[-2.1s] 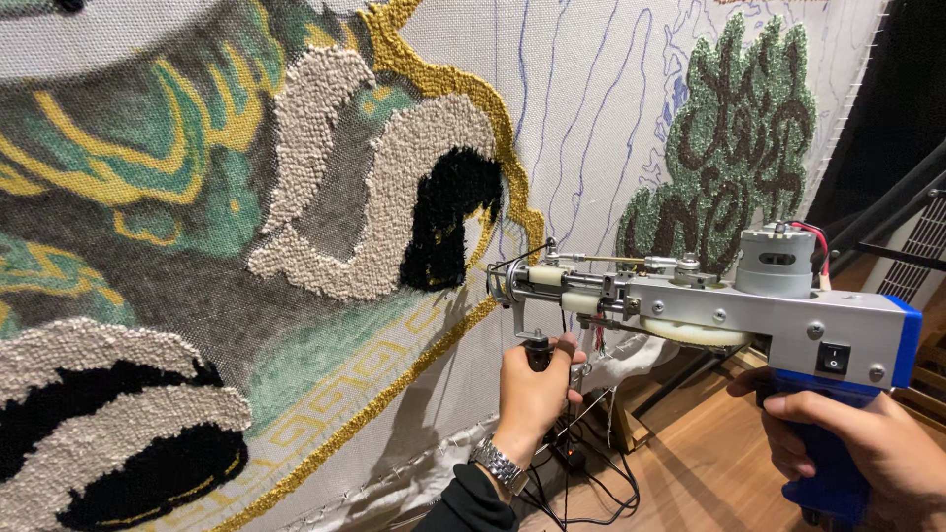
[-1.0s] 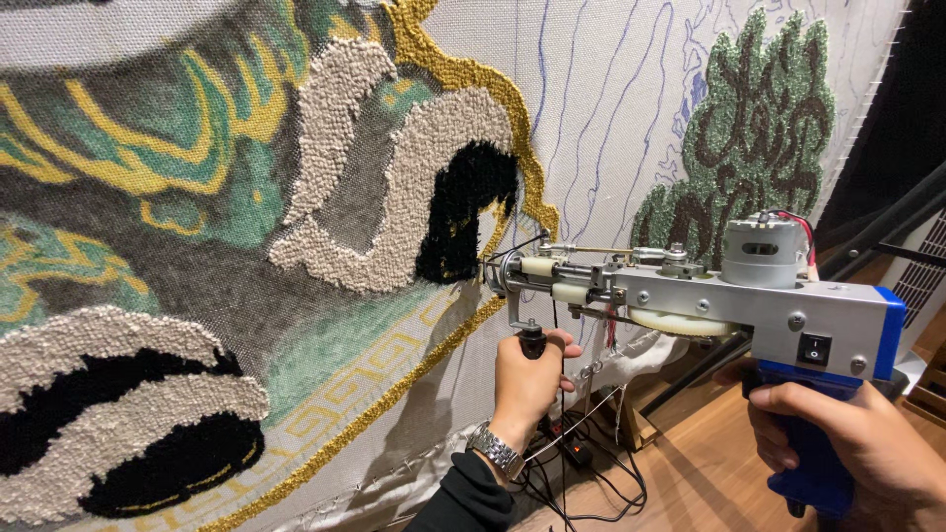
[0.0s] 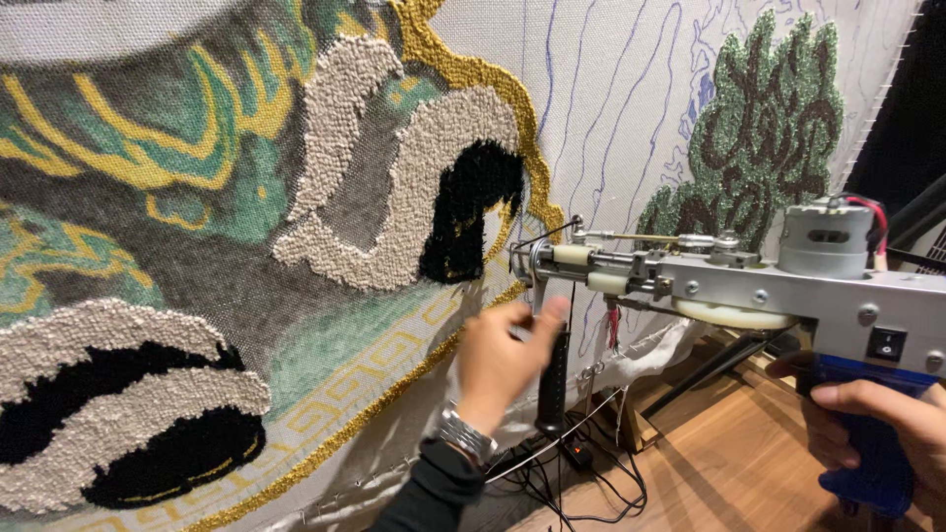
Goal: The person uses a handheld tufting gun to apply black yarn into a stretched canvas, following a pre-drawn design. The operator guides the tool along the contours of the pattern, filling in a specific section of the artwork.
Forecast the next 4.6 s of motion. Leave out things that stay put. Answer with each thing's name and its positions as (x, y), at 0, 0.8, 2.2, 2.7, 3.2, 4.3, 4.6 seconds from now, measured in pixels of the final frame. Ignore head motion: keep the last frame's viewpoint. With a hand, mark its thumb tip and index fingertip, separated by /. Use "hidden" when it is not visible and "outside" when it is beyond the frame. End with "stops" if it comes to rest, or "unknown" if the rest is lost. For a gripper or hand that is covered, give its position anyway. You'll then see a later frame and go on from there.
silver and blue tufting gun: (791, 297) (751, 298) (727, 297) (716, 300) (708, 300) stops
left hand: (560, 313)/(533, 349) (471, 248)/(455, 270) stops
right hand: (823, 391)/(784, 378) (789, 390)/(760, 376) (765, 383)/(744, 373) (755, 387)/(735, 379) (744, 383)/(751, 392) (740, 389)/(744, 396) (741, 389)/(722, 373)

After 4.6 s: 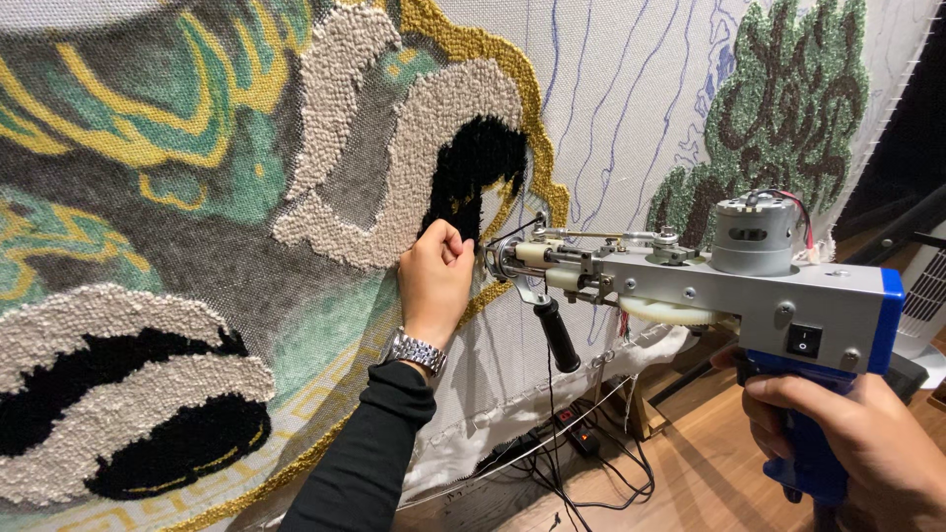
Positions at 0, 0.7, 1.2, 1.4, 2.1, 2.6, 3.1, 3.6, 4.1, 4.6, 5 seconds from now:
silver and blue tufting gun: (721, 296) (724, 297) (711, 294) (689, 299) (675, 312) (660, 311) (668, 309) (671, 300) (681, 286) (686, 278) (683, 272)
left hand: (469, 241)/(456, 256) (468, 242)/(454, 259) (467, 242)/(453, 257) (468, 245)/(455, 260) (533, 329)/(527, 337) (515, 320)/(499, 334) (511, 313)/(497, 327) (514, 304)/(500, 315) (515, 295)/(501, 305) (514, 284)/(503, 292) (514, 278)/(499, 292)
right hand: (762, 387)/(740, 369) (763, 382)/(760, 390) (754, 379)/(751, 389) (732, 386)/(731, 385) (697, 401)/(696, 419) (671, 408)/(663, 414) (681, 401)/(675, 414) (686, 391)/(672, 400) (688, 379)/(683, 384) (694, 380)/(686, 385) (690, 373)/(680, 382)

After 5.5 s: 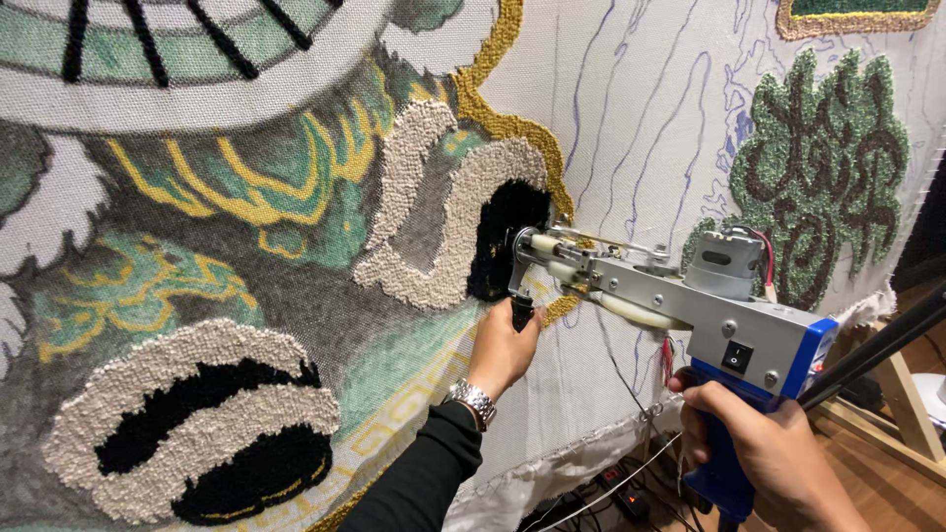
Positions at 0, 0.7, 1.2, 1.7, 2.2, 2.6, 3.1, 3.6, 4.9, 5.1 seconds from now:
silver and blue tufting gun: (693, 309) (754, 302) (850, 305) (891, 296) (799, 311) (777, 311) (767, 312) (765, 311) (679, 327) (679, 328)
left hand: (543, 311)/(530, 326) (597, 316)/(586, 303) (651, 322)/(635, 305) (666, 330)/(665, 338) (633, 348)/(646, 358) (622, 363)/(634, 370) (619, 361)/(628, 368) (622, 363)/(627, 367) (555, 331)/(555, 334) (554, 329)/(552, 337)
right hand: (695, 386)/(682, 387) (766, 390)/(775, 409) (880, 403)/(832, 382) (918, 397)/(847, 369) (842, 395)/(855, 419) (825, 396)/(835, 416) (808, 396)/(825, 426) (805, 391)/(815, 420) (688, 407)/(676, 410) (687, 407)/(675, 412)

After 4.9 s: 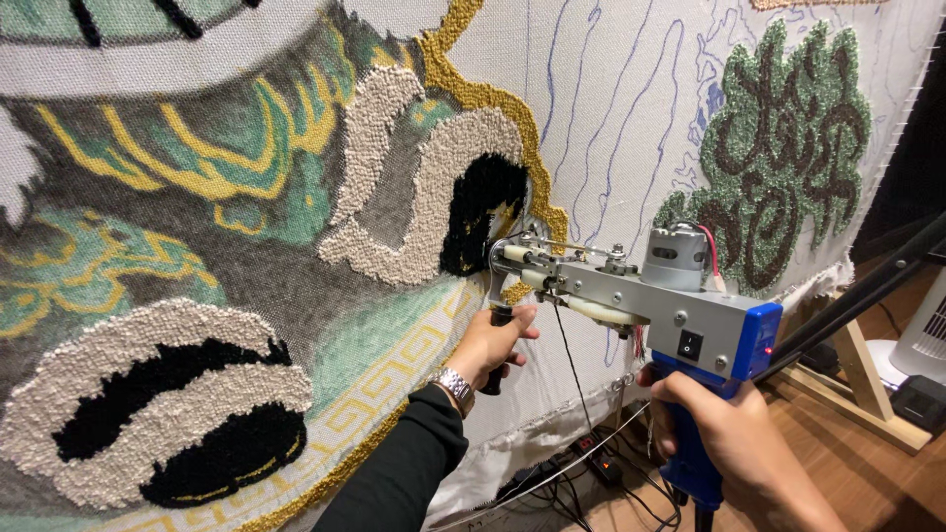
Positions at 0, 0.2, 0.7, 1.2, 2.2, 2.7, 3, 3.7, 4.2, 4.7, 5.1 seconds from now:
silver and blue tufting gun: (653, 304) (654, 306) (656, 299) (661, 290) (675, 290) (729, 274) (787, 279) (808, 284) (759, 292) (743, 290) (713, 286)
left hand: (532, 312)/(532, 315) (530, 310)/(530, 318) (531, 305)/(531, 310) (529, 295)/(528, 301) (532, 287)/(533, 289) (577, 292)/(568, 280) (608, 300)/(622, 302) (614, 313)/(633, 311) (595, 337)/(612, 340) (589, 336)/(603, 338) (575, 322)/(583, 327)
right hand: (661, 384)/(650, 387) (660, 384)/(649, 388) (661, 374)/(652, 382) (661, 373)/(646, 375) (669, 367)/(652, 364) (745, 367)/(718, 358) (816, 374)/(779, 359) (848, 380)/(800, 362) (801, 377)/(776, 372) (777, 367)/(759, 370) (745, 369)/(725, 358)

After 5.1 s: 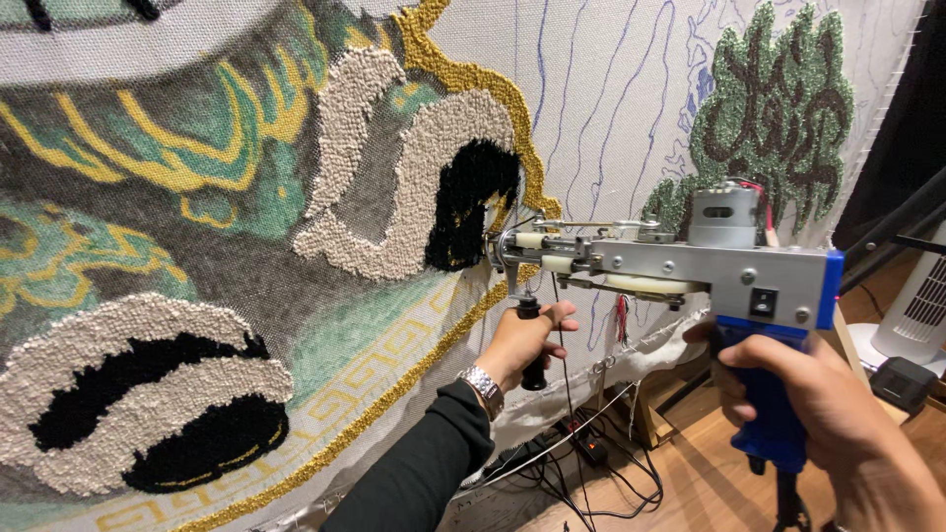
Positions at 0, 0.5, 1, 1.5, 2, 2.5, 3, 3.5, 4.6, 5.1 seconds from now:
silver and blue tufting gun: (702, 269) (647, 289) (643, 286) (646, 277) (651, 273) (651, 272) (663, 272) (662, 274) (827, 250) (759, 268)
left hand: (564, 306)/(572, 312) (525, 297)/(522, 305) (521, 291)/(519, 302) (522, 281)/(511, 296) (523, 276)/(521, 284) (526, 266)/(525, 278) (529, 262)/(530, 276) (533, 268)/(529, 266) (628, 277)/(632, 282) (604, 307)/(614, 308)
right hand: (732, 352)/(714, 341) (654, 369)/(636, 370) (646, 361)/(632, 363) (644, 355)/(627, 354) (649, 351)/(631, 351) (650, 354)/(632, 353) (659, 349)/(636, 347) (663, 349)/(641, 353) (850, 352)/(798, 330) (797, 354)/(791, 361)

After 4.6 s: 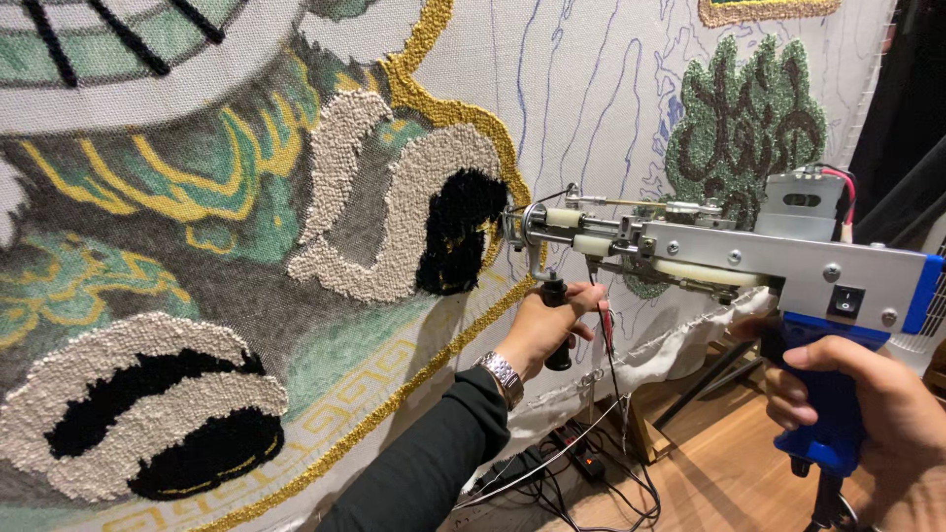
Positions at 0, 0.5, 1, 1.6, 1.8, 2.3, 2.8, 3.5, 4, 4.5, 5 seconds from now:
silver and blue tufting gun: (769, 262) (713, 280) (698, 281) (648, 281) (616, 296) (603, 308) (615, 293) (622, 288) (628, 289) (647, 280) (746, 264)
left hand: (595, 292)/(601, 297) (577, 321)/(588, 322) (573, 322)/(579, 327) (543, 310)/(544, 317) (522, 312)/(521, 317) (498, 311)/(491, 321) (501, 301)/(496, 309) (498, 294)/(495, 304) (502, 288)/(497, 301) (520, 285)/(519, 288) (579, 292)/(593, 295)
right hand: (794, 355)/(751, 337) (749, 359)/(748, 366) (735, 360)/(725, 353) (675, 364)/(674, 361) (632, 370)/(634, 383) (613, 376)/(607, 376) (613, 360)/(592, 359) (615, 356)/(597, 362) (619, 361)/(598, 361) (645, 354)/(646, 371) (770, 354)/(778, 388)

